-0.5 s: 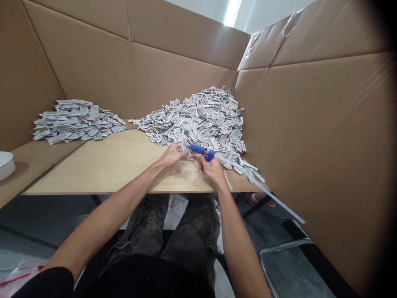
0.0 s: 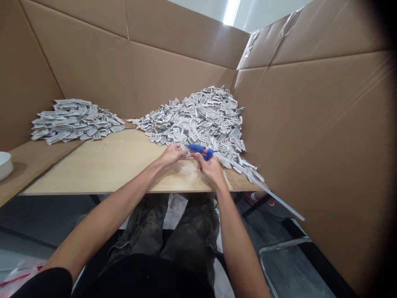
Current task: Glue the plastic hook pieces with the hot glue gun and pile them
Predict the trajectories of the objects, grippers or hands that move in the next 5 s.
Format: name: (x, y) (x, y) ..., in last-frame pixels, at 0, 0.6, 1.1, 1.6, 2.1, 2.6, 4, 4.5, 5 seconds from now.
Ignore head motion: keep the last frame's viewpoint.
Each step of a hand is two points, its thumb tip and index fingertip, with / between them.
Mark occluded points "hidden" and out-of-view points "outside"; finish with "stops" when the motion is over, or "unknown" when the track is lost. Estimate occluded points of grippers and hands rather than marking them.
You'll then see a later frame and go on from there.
blue hot glue gun: (200, 151) (194, 152) (206, 149) (203, 151) (203, 151) (202, 147) (214, 150) hidden hidden
grey-white plastic hook piece: (184, 148) (184, 148) (185, 148) (185, 147) (185, 148) (185, 148) (169, 150) hidden hidden
left hand: (192, 153)/(190, 150) (193, 154)/(188, 151) (187, 147)/(183, 150) (190, 148)/(186, 152) (191, 149)/(187, 151) (190, 149)/(182, 151) (175, 150)/(168, 150) unknown
right hand: (195, 152)/(194, 161) (190, 155)/(194, 159) (202, 150)/(201, 161) (199, 152)/(199, 165) (197, 153)/(198, 161) (194, 150)/(200, 155) (202, 152)/(206, 155) unknown

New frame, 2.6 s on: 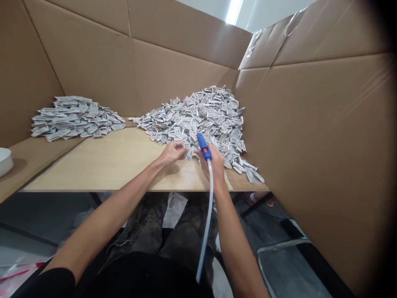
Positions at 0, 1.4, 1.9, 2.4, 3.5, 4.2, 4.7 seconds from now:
blue hot glue gun: (203, 147) (215, 149) hidden hidden (209, 152) (212, 149) (213, 149)
grey-white plastic hook piece: (187, 147) (170, 148) hidden hidden hidden hidden hidden
grey-white plastic hook piece: hidden hidden hidden hidden (178, 143) (191, 151) (198, 154)
left hand: (191, 148)/(183, 150) (176, 149)/(169, 148) unknown
right hand: (195, 149)/(201, 154) (203, 151)/(207, 154) unknown

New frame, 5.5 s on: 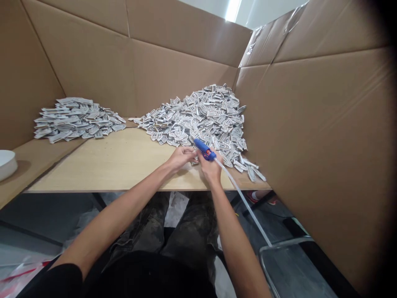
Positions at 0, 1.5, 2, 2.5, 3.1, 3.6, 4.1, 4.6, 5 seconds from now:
grey-white plastic hook piece: (193, 152) (188, 148) (186, 147) (185, 148) (187, 146) (187, 147) (186, 148) (169, 147) hidden
left hand: (201, 154)/(196, 153) (195, 146)/(189, 147) (197, 148)/(188, 145) (192, 148)/(185, 145) (192, 147)/(187, 151) (191, 148)/(186, 151) (190, 148)/(186, 152) (168, 143)/(168, 147) unknown

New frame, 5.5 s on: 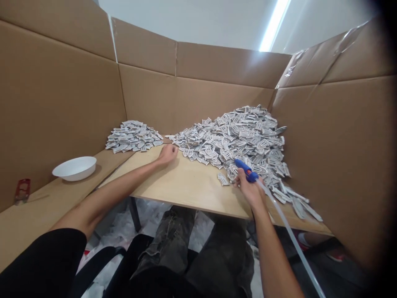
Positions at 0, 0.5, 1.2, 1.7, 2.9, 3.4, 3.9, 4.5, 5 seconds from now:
blue hot glue gun: (246, 171) (233, 174) (232, 175) (248, 169) (226, 171) (232, 171) (230, 171) (224, 172) (224, 172)
grey-white plastic hook piece: hidden (202, 160) (202, 161) (216, 171) (217, 177) (213, 168) stops
left hand: (177, 149)/(176, 155) (201, 163)/(200, 159) (198, 163)/(199, 162) (222, 166)/(214, 165) (225, 182)/(225, 176) (218, 173)/(217, 166) (217, 174)/(218, 166) (217, 169)/(217, 165) (217, 170)/(216, 164)
right hand: (238, 167)/(237, 180) (226, 183)/(229, 180) (226, 184)/(228, 182) (234, 173)/(237, 174) (223, 179)/(225, 178) (228, 172)/(223, 178) (225, 172)/(223, 181) (217, 173)/(217, 172) (216, 173)/(215, 172)

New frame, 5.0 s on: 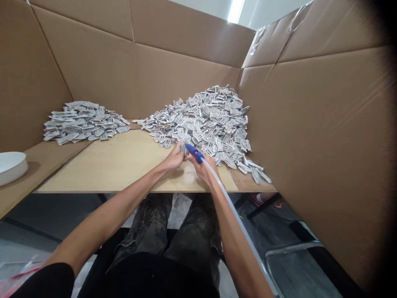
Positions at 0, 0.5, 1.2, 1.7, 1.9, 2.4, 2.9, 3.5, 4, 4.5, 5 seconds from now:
blue hot glue gun: (195, 153) (191, 153) (208, 149) (205, 150) (205, 151) (203, 150) (199, 150) (210, 149) stops
grey-white plastic hook piece: (184, 148) (183, 146) (185, 146) (187, 149) (186, 149) (186, 149) (186, 148) (192, 155) stops
left hand: (188, 152)/(187, 146) (190, 150)/(187, 143) (187, 146)/(180, 150) (190, 147)/(184, 151) (190, 148)/(184, 151) (189, 147)/(182, 150) (189, 146)/(181, 149) (196, 155)/(194, 160) (197, 157)/(194, 164) stops
right hand: (187, 155)/(187, 154) (184, 158)/(187, 158) (204, 149)/(202, 161) (201, 151)/(199, 163) (201, 151)/(200, 166) (198, 150)/(197, 161) (191, 152)/(197, 157) (194, 152)/(198, 158) (195, 153)/(202, 158) (194, 155)/(201, 159) (196, 153)/(201, 155)

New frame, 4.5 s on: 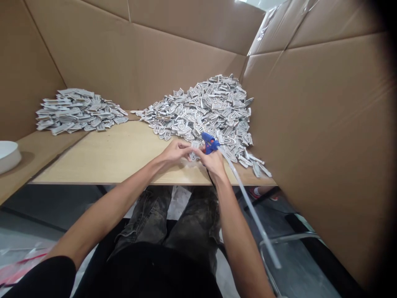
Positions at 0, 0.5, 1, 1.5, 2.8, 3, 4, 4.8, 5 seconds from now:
blue hot glue gun: (210, 142) (210, 142) (215, 142) (211, 144) (211, 145) (211, 146) (166, 152) (199, 146) (201, 145)
grey-white plastic hook piece: (194, 148) (195, 149) (157, 135) (47, 83) (45, 89) stops
grey-white plastic hook piece: hidden hidden hidden hidden (165, 137) (170, 138) (150, 134) (179, 153) (180, 152)
left hand: (197, 149)/(195, 155) (198, 151)/(194, 156) (159, 136)/(154, 137) (72, 92)/(74, 97) (165, 143)/(167, 137) (171, 142)/(171, 140) (153, 138)/(151, 130) (185, 150)/(181, 154) (187, 151)/(180, 149)
right hand: (194, 147)/(201, 152) (197, 146)/(201, 148) (207, 148)/(205, 150) (202, 148)/(202, 149) (200, 154)/(204, 151) (201, 154)/(205, 150) (166, 163)/(164, 160) (184, 152)/(190, 151) (189, 149)/(191, 151)

